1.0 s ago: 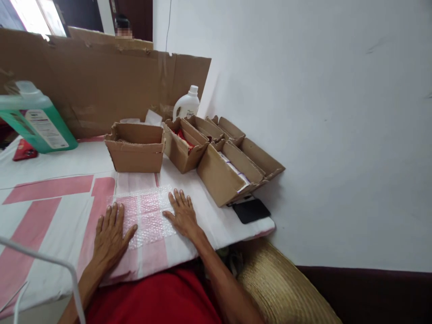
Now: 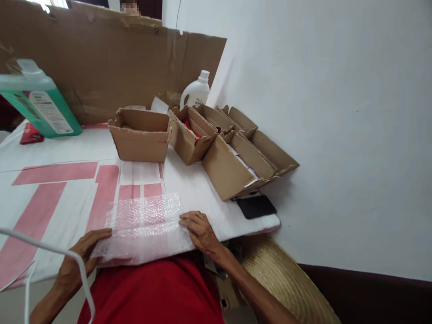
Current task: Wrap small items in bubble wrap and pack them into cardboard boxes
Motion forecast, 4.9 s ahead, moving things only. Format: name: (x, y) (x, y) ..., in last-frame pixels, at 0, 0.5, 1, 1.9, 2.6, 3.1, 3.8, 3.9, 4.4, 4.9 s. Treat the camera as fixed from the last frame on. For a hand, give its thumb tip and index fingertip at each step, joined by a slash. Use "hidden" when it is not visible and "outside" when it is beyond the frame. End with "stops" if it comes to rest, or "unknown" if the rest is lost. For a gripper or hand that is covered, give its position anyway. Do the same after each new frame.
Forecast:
clear bubble wrap sheet: (143, 229) (143, 214) (143, 211) (145, 209) (147, 212) (162, 206) (163, 208) (162, 209) (176, 210) (177, 208)
left hand: (103, 248)/(109, 236) (111, 225)/(108, 225) (129, 235)/(136, 221) (134, 237)/(140, 223) (119, 225)/(111, 233) (158, 214)/(151, 220) (151, 219)/(149, 219) (142, 214)/(137, 209) (173, 218)/(165, 218) (169, 218)/(175, 208)
right hand: (185, 229)/(178, 224) (179, 213)/(181, 221) (178, 211)/(181, 219) (149, 237)/(145, 225) (139, 236)/(139, 227) (144, 239)/(141, 234) (159, 227)/(156, 216) (158, 228)/(155, 218) (165, 226)/(160, 222) (174, 223)/(171, 217)

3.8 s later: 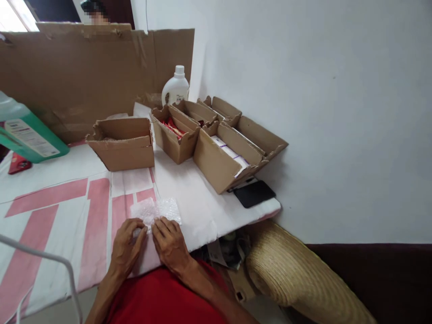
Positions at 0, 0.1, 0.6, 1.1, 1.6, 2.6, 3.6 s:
clear bubble wrap sheet: (155, 214) (155, 215) (167, 214) (167, 212) (166, 209) (149, 189) (22, 153)
left hand: (143, 228)/(143, 228) (134, 224)/(129, 220) (163, 223)/(157, 225) (163, 224)/(168, 212) (169, 234)/(171, 215) (138, 182)/(140, 182) (77, 138)/(80, 139)
right hand: (154, 234)/(149, 224) (154, 235)/(149, 225) (159, 232)/(155, 229) (168, 228)/(164, 222) (167, 235)/(171, 212) (153, 188)/(145, 185) (139, 121)/(142, 119)

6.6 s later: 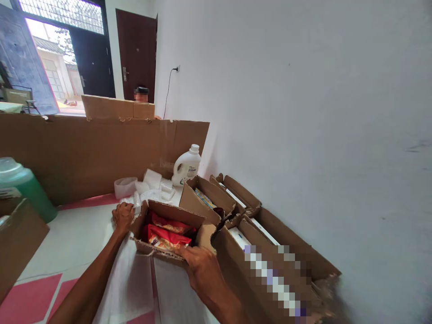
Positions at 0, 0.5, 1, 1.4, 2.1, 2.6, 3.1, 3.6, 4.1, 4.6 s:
open cardboard box with red packets: (169, 234) (136, 243) (118, 254) stops
clear bubble wrap sheet: (132, 203) (110, 249) outside outside outside outside outside outside outside outside
right hand: (186, 259)/(174, 259) (155, 259)/(143, 259) outside outside outside outside outside outside/(184, 307) outside outside

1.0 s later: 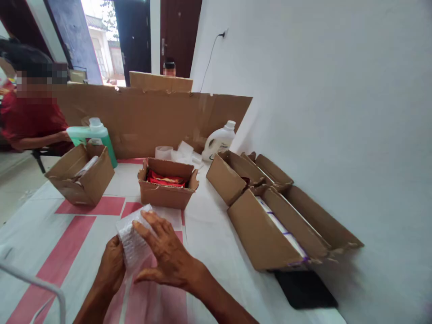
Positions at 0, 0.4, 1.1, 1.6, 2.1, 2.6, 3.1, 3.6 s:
clear bubble wrap sheet: (136, 234) (164, 270) (168, 287) (181, 285) (175, 263) (171, 268) (166, 280) (164, 291)
left hand: (139, 239)/(139, 230) (146, 261)/(139, 251) (168, 242)/(166, 239) (162, 240)/(162, 231) (144, 263)/(144, 236) (148, 261)/(138, 235) outside/(140, 281) (98, 309)/(115, 292)
right hand: (135, 269)/(138, 220) (186, 255)/(187, 260) (205, 261)/(223, 276) (234, 267)/(236, 264) (127, 265)/(139, 234) (198, 256)/(207, 235) outside/(208, 281) (224, 319)/(214, 298)

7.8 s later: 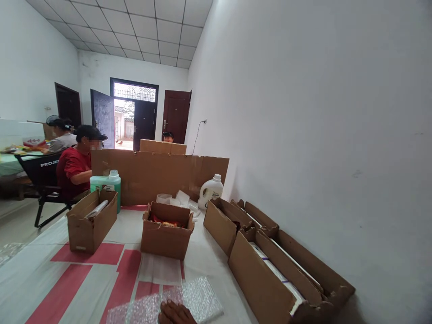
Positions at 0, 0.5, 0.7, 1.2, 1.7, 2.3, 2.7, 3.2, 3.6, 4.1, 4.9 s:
clear bubble wrap sheet: hidden (168, 308) (167, 313) outside outside outside outside (171, 311) (174, 312) (173, 302) (175, 300)

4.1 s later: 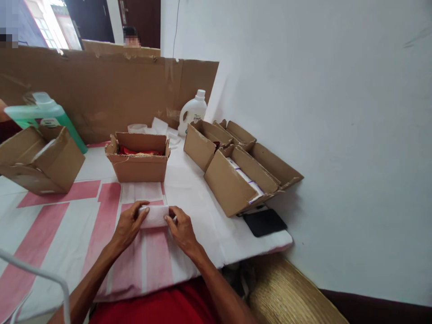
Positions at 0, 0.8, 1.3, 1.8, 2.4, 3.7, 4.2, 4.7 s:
open cardboard box with red packets: (139, 158) (139, 158) (139, 158) (139, 158) (163, 157) (43, 224) (57, 203) (57, 203)
clear bubble wrap sheet: (155, 216) (158, 213) (137, 142) (139, 146) (162, 147) outside (17, 201) hidden
left hand: (148, 210)/(149, 206) (149, 220)/(159, 210) (133, 168)/(129, 151) (116, 164)/(104, 146) (130, 173)/(130, 164) unknown
right hand: (167, 217)/(164, 213) (165, 221)/(158, 212) (149, 143)/(146, 145) (148, 145)/(147, 141) (176, 163)/(181, 155) (26, 195)/(30, 186) (101, 205)/(100, 194) (203, 139)/(200, 138)

